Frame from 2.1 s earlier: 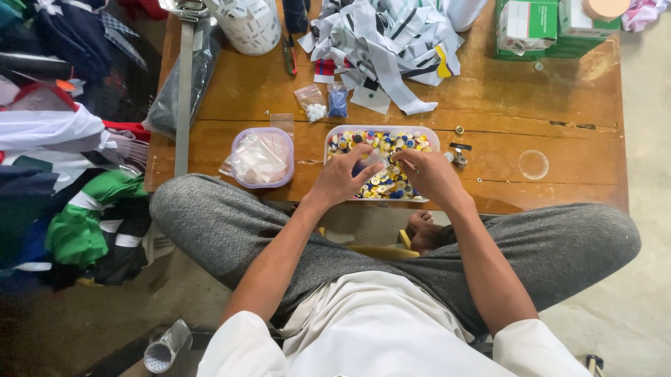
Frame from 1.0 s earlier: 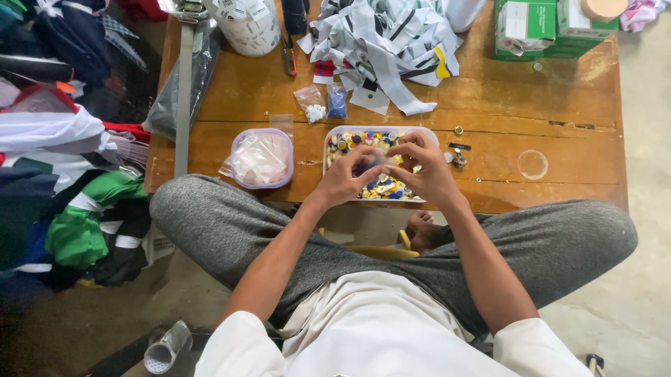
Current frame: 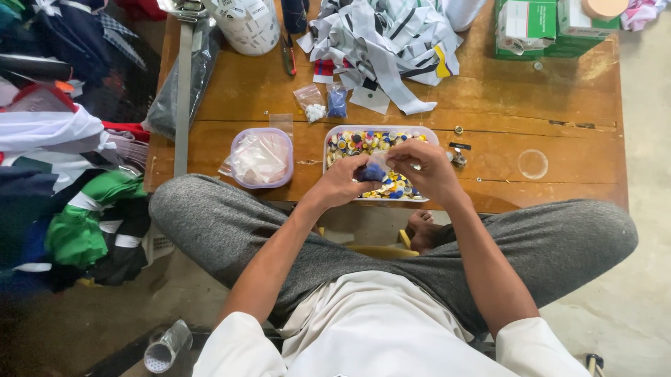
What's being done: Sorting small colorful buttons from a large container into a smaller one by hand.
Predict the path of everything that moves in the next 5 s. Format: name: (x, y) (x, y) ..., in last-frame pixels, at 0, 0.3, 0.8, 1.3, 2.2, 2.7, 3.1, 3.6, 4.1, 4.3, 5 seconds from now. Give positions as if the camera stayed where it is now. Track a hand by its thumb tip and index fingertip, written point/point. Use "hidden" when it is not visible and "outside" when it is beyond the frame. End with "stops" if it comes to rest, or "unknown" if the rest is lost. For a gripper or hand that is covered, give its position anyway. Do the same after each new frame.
small clear zip bag of blue buttons: (373, 169) (370, 163) (348, 141) (346, 140) (369, 162) (372, 165) (354, 147) (353, 148) (357, 150) stops
left hand: (383, 186)/(377, 172) (382, 181)/(376, 168) (366, 155)/(358, 149) (365, 153)/(352, 145) (386, 166)/(381, 151) (386, 172)/(384, 158) (368, 146)/(364, 138) (369, 149)/(365, 139) (372, 150)/(368, 142) stops
right hand: (391, 164)/(387, 155) (392, 157)/(389, 143) (386, 161)/(379, 151) (369, 170)/(365, 167) (392, 149)/(389, 139) (385, 153)/(381, 148) (365, 177)/(356, 174) (367, 188)/(366, 182) (401, 150)/(393, 146) (404, 147)/(393, 146) (409, 149)/(400, 141)

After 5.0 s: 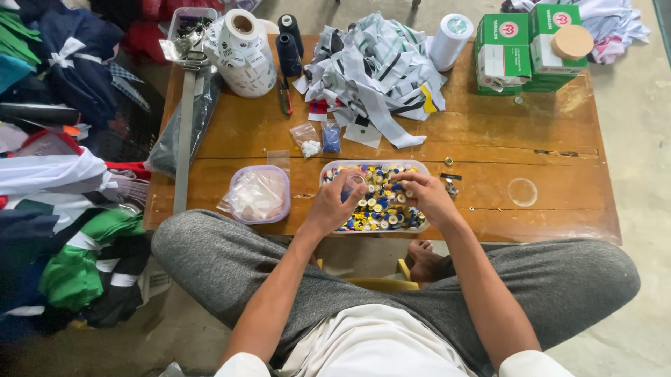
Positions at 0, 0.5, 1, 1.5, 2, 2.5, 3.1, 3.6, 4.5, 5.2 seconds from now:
small clear zip bag of blue buttons: (352, 186) (354, 185) (354, 187) (357, 187) (356, 190) (361, 194) (367, 202) (366, 198) (372, 205) (371, 205)
left hand: (367, 187)/(364, 179) (369, 185)/(365, 179) (369, 189)/(365, 181) (372, 190)/(369, 180) (373, 191)/(369, 182) (376, 196)/(373, 189) (378, 213)/(375, 194) (378, 211)/(375, 191) (387, 216)/(384, 203) (385, 214)/(375, 211)
right hand: (401, 184)/(393, 176) (396, 186)/(391, 177) (401, 182)/(397, 178) (402, 166)/(390, 161) (398, 186)/(390, 180) (400, 187)/(397, 177) (393, 194)/(382, 183) (402, 194)/(394, 191) (382, 194)/(380, 185) (383, 197)/(378, 191)

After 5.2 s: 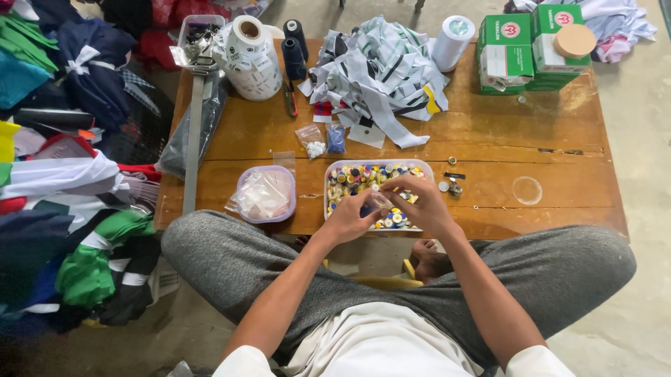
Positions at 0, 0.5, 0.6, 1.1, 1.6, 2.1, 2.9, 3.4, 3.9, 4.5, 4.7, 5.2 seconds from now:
small clear zip bag of blue buttons: (374, 203) (379, 205) (378, 206) (374, 205) (375, 204) (371, 201) (372, 199) (377, 199) (361, 193) (354, 190) stops
left hand: (388, 212)/(378, 210) (392, 226)/(385, 211) (391, 225)/(382, 216) (388, 223)/(381, 217) (391, 214)/(386, 218) (386, 209)/(380, 220) (381, 210)/(378, 209) (382, 210)/(383, 200) (380, 205)/(368, 179) (375, 192)/(362, 183) (369, 187)/(359, 180) (370, 189)/(361, 181)
right hand: (385, 195)/(381, 189) (388, 198)/(386, 193) (387, 200)/(380, 194) (385, 199)/(378, 192) (383, 198)/(379, 195) (383, 199)/(378, 192) (388, 196)/(380, 185) (394, 193)/(386, 185) (383, 195)/(371, 189) (368, 219)/(370, 212) (364, 222)/(362, 213) (381, 190)/(373, 181)

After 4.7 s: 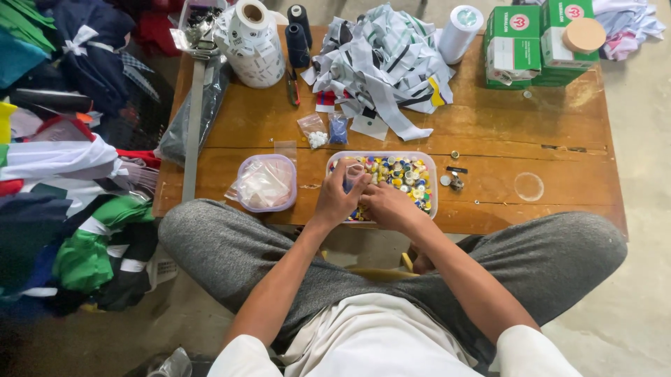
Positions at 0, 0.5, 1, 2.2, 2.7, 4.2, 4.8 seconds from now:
small clear zip bag of blue buttons: (353, 175) (353, 177) (357, 180) (363, 179) (372, 187) (368, 186) (366, 187)
left hand: (371, 176)/(361, 169) (372, 179)/(364, 171) (375, 180)/(367, 175) (381, 178)/(373, 173) (385, 192)/(377, 179) (384, 187)/(378, 180) (380, 187)/(375, 182)
right hand: (365, 212)/(362, 204) (383, 180)/(375, 172) (405, 183)/(396, 166) (410, 185)/(409, 179) (396, 179)/(395, 171) (420, 179)/(413, 164) (407, 182)/(404, 175)

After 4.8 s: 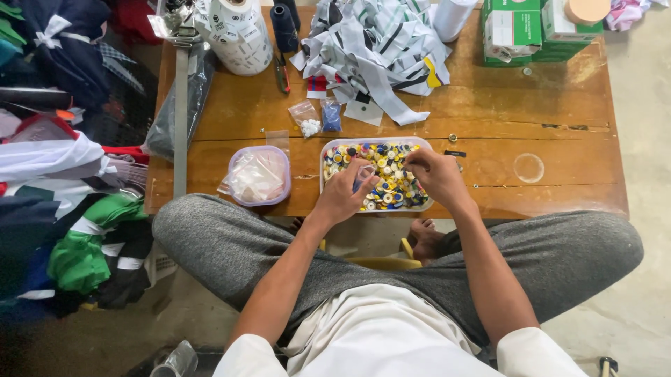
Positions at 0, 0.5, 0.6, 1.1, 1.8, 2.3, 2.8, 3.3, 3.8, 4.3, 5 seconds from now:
small clear zip bag of blue buttons: (363, 177) (358, 170) (359, 171) (363, 174) (370, 180) (370, 182) (362, 166) (357, 163) stops
left hand: (377, 177)/(372, 172) (374, 169)/(369, 162) (375, 170)/(369, 163) (377, 174)/(371, 167) (382, 191)/(376, 173) (381, 196)/(374, 178) (377, 177)/(367, 167) (370, 170)/(365, 158) (369, 170)/(358, 157) (372, 171)/(361, 164) (370, 169)/(361, 157)
right hand: (406, 169)/(402, 162) (406, 162)/(405, 153) (407, 158)/(404, 147) (398, 159)/(391, 146) (379, 185)/(372, 175) (388, 175)/(384, 171) (404, 157)/(401, 131) (373, 203)/(364, 183) (377, 198)/(378, 190) (390, 179)/(381, 170) (405, 162)/(395, 146)

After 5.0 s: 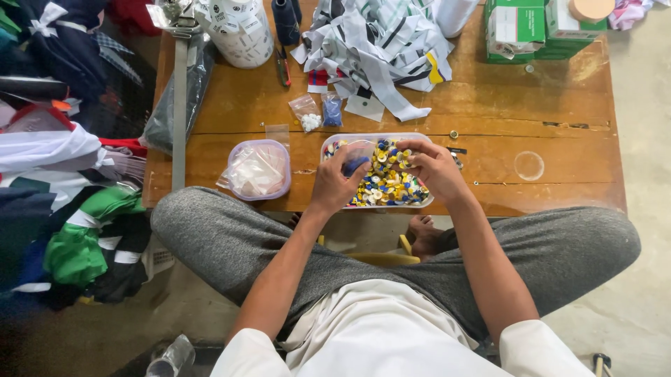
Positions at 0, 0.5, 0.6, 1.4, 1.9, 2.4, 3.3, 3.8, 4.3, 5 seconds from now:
small clear zip bag of blue buttons: (356, 159) (356, 160) (356, 160) (369, 174) (372, 178) (362, 169) stops
left hand: (372, 164)/(363, 151) (372, 166)/(364, 150) (371, 166)/(364, 150) (386, 184)/(374, 173) (389, 189)/(376, 176) (382, 176)/(371, 163) stops
right hand: (407, 158)/(397, 142) (393, 166)/(393, 152) (394, 169)/(391, 159) (390, 169)/(390, 159) (390, 166)/(385, 159) (370, 198)/(371, 182) (391, 172)/(384, 159) (397, 163)/(391, 157) (396, 161)/(394, 154) (398, 160)/(398, 152)

